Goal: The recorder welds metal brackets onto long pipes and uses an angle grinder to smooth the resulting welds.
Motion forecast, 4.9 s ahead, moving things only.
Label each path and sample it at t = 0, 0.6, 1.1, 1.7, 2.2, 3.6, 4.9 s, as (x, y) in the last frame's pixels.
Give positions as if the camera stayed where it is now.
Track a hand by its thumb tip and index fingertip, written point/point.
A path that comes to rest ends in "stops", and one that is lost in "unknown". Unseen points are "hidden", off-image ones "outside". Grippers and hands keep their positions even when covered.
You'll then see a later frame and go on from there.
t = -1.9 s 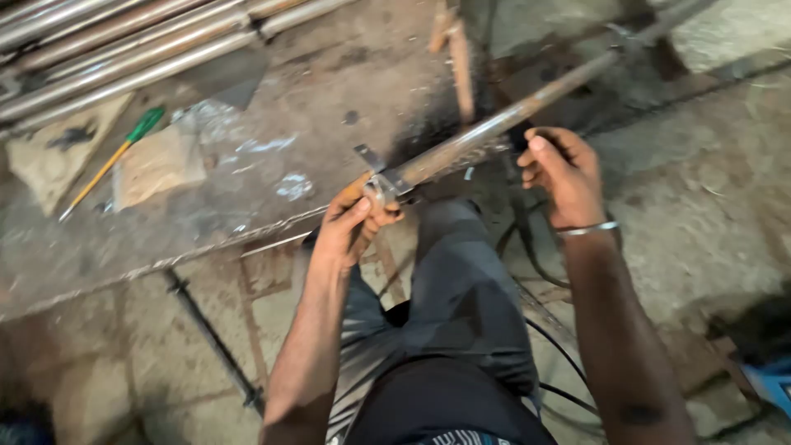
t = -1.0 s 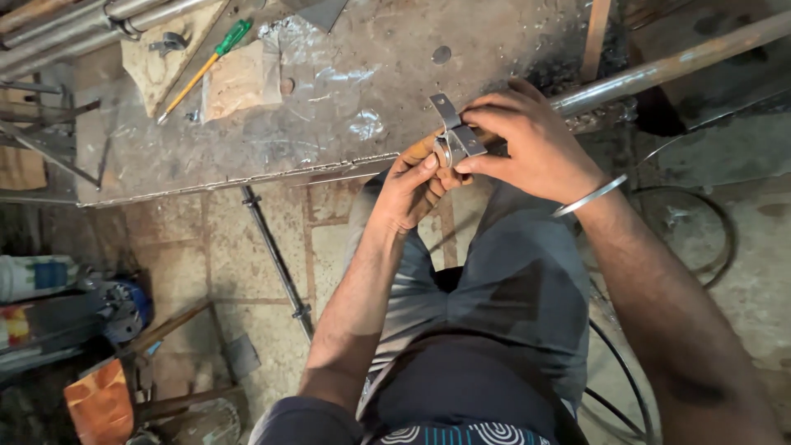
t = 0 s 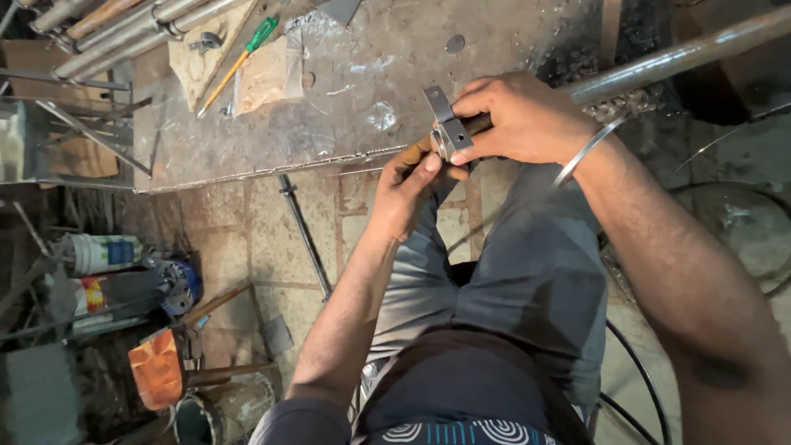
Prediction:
long rusty steel pipe with brackets: (630, 75) (635, 78) (633, 81) (632, 84) (626, 80) (617, 88) (551, 84)
left hand: (434, 159)/(447, 139) (447, 170)/(439, 136) (448, 159)/(443, 142) (448, 159)/(438, 144) (438, 155)/(429, 141) (447, 167)/(433, 129) (439, 145)/(426, 112)
right hand: (458, 163)/(447, 125) (458, 164)/(459, 127) (459, 167)/(454, 132) (459, 167)/(454, 131) (466, 163)/(461, 119) (459, 167)/(459, 134) (620, 233)/(638, 226)

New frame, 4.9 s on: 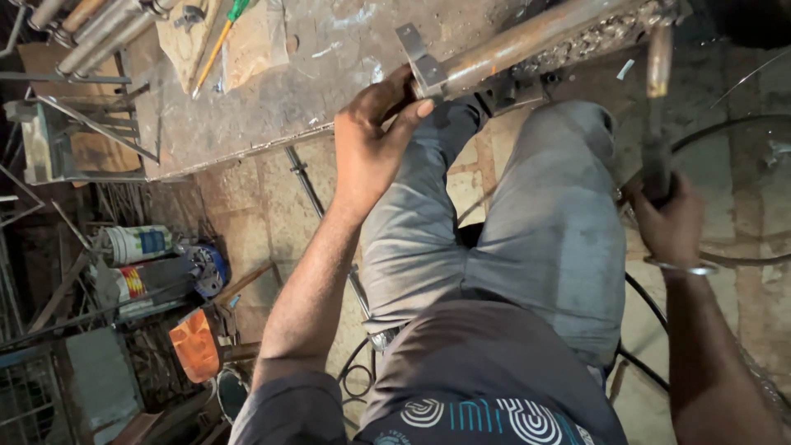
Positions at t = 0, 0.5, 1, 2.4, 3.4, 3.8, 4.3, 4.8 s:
long rusty steel pipe with brackets: (550, 27) (585, 20) (609, 9) (609, 2) (619, 2) outside (602, 1) outside
MIG welding torch: (656, 142) (711, 163) (590, 191) (573, 180) (627, 173) (623, 184) (633, 180) (718, 192)
left hand: (427, 107)/(411, 68) (431, 112)/(411, 69) (429, 118)/(410, 78) (425, 125)/(411, 85) (431, 124)/(413, 86) (430, 126)/(409, 85) (445, 118)/(418, 77) (468, 110)/(510, 102)
right hand: (629, 192)/(648, 184) (667, 230)/(720, 211) (594, 244)/(595, 244) (594, 227)/(570, 234) (626, 220)/(598, 208) (628, 230)/(607, 224) (633, 230)/(617, 232) (682, 249)/(669, 231)

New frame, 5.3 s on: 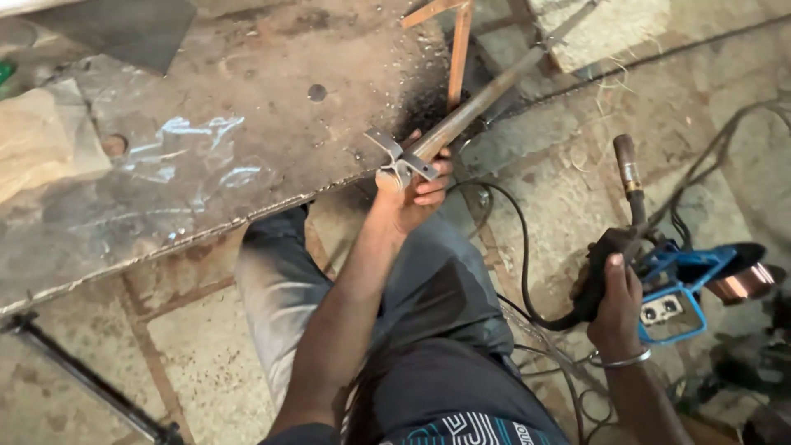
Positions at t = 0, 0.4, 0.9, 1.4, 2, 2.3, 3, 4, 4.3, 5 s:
long rusty steel pipe with brackets: (501, 84) (559, 97) (657, 161) (677, 169) (689, 178) (639, 230) (569, 241) (562, 174) (546, 129) (493, 104)
MIG welding torch: (624, 235) (600, 251) (584, 309) (594, 308) (669, 276) (687, 286) (714, 337) (638, 341) (633, 307) (581, 277)
left hand: (411, 134)/(442, 154) (514, 148)/(534, 171) (638, 190)/(664, 223) (662, 184)/(688, 221) (693, 218)/(663, 256) (660, 267)/(624, 296) (574, 269)/(541, 271) (550, 232)/(525, 237) (529, 178)/(505, 171) (474, 137)/(457, 120)
right hand: (617, 256)/(591, 251) (592, 274)/(569, 273) (598, 289)/(583, 288) (601, 289)/(586, 294) (619, 305)/(591, 302) (638, 306)/(597, 290) (711, 369)/(665, 354) (642, 388)/(635, 376) (643, 353)/(640, 335) (596, 320)/(587, 305)

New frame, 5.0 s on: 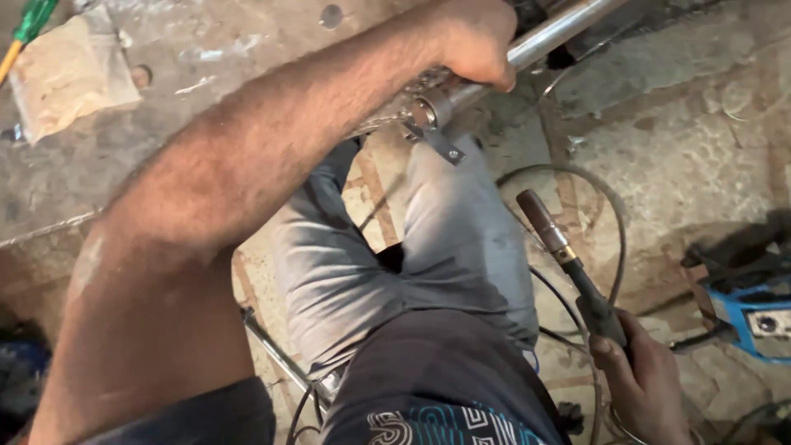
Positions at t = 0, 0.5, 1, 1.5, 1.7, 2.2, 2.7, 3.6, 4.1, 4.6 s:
long rusty steel pipe with brackets: (544, 40) (544, 30) (554, 26) (561, 20) (560, 19) (577, 11) (595, 22) (743, 6) outside outside
MIG welding torch: (587, 290) (523, 241) (497, 229) (497, 226) (495, 225) (576, 214) (614, 192) (537, 172) hidden hidden
left hand: (504, 86)/(493, 58) (505, 84)/(498, 57) (501, 82)/(499, 58) (499, 79)/(495, 59) (499, 80)/(494, 59) (465, 70)/(449, 50) (506, 90)/(480, 78) (505, 108)/(500, 92) (495, 160)/(488, 111) (462, 175)/(447, 137)
right hand: (599, 338)/(603, 315) (550, 293)/(565, 260) (521, 276)/(539, 245) (516, 270)/(535, 243) (516, 266)/(534, 241) (580, 267)/(582, 244) (607, 223)/(602, 234) (617, 82)/(583, 83) outside/(642, 12) outside

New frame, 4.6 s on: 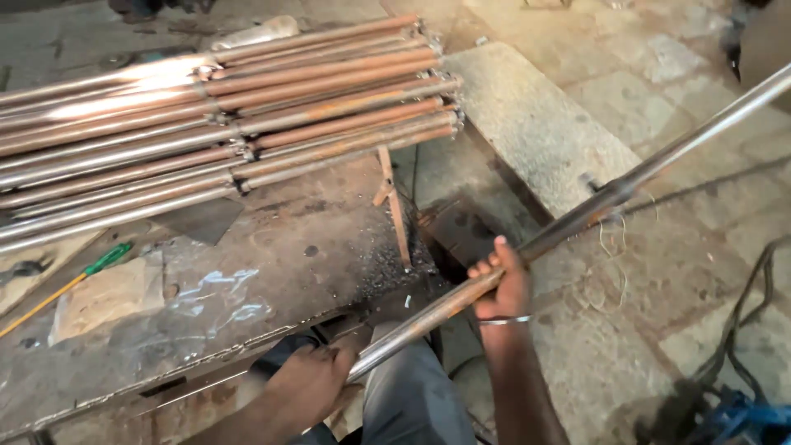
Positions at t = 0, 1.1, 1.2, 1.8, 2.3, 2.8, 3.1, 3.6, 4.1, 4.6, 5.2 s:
long rusty steel pipe with brackets: (575, 222) (187, 69) (175, 89) (16, 231) (119, 249) (217, 218) (224, 186) (229, 169) (245, 183) (228, 195) (145, 211)
MIG welding torch: (414, 383) (414, 383) (414, 383) (414, 383) (414, 383) (414, 383) (414, 383) (414, 383) (414, 383) (429, 309) (437, 298)
left hand: (354, 395)/(338, 368) outside outside (29, 210)/(65, 202) (74, 233)/(96, 229) (15, 258)/(50, 251) (34, 275)/(44, 274) (229, 179)/(217, 170) (336, 175)/(315, 164) (301, 200)/(286, 177) (319, 167)/(319, 168)
right hand: (501, 241)/(502, 256) (461, 215)/(466, 197) (447, 183)/(448, 167) unknown

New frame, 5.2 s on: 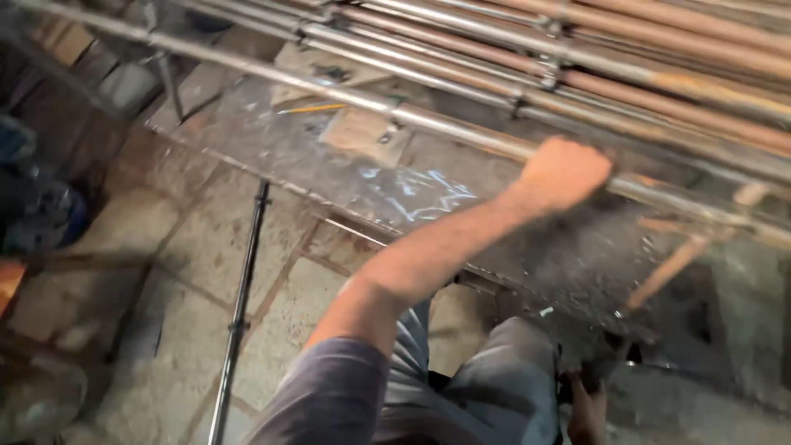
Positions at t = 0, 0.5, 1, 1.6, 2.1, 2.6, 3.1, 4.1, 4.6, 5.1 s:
long rusty steel pipe with brackets: (414, 119) (436, 129) (526, 150) (552, 173) (556, 181) (547, 176) (532, 161) (486, 156) (488, 156) (492, 153)
MIG welding torch: (596, 368) (629, 400) (675, 429) (681, 346) (706, 347) (713, 340) (698, 340) outside outside (785, 399)
left hand: (592, 171)/(588, 170) (602, 206)/(586, 181) (581, 195)/(572, 167) (584, 201)/(583, 178) (589, 211)/(587, 192) (594, 212)/(587, 192) (586, 197)/(587, 174) (536, 185)/(533, 157) (536, 199)/(515, 175) (539, 197)/(525, 171)
right hand: (574, 368)/(579, 360) (611, 395)/(606, 405) outside/(654, 437) (634, 369)/(667, 374) (664, 360)/(673, 372) (670, 354)/(677, 362) (647, 357)/(670, 360) (788, 435)/(728, 425) outside/(731, 431) (780, 438)/(721, 424)

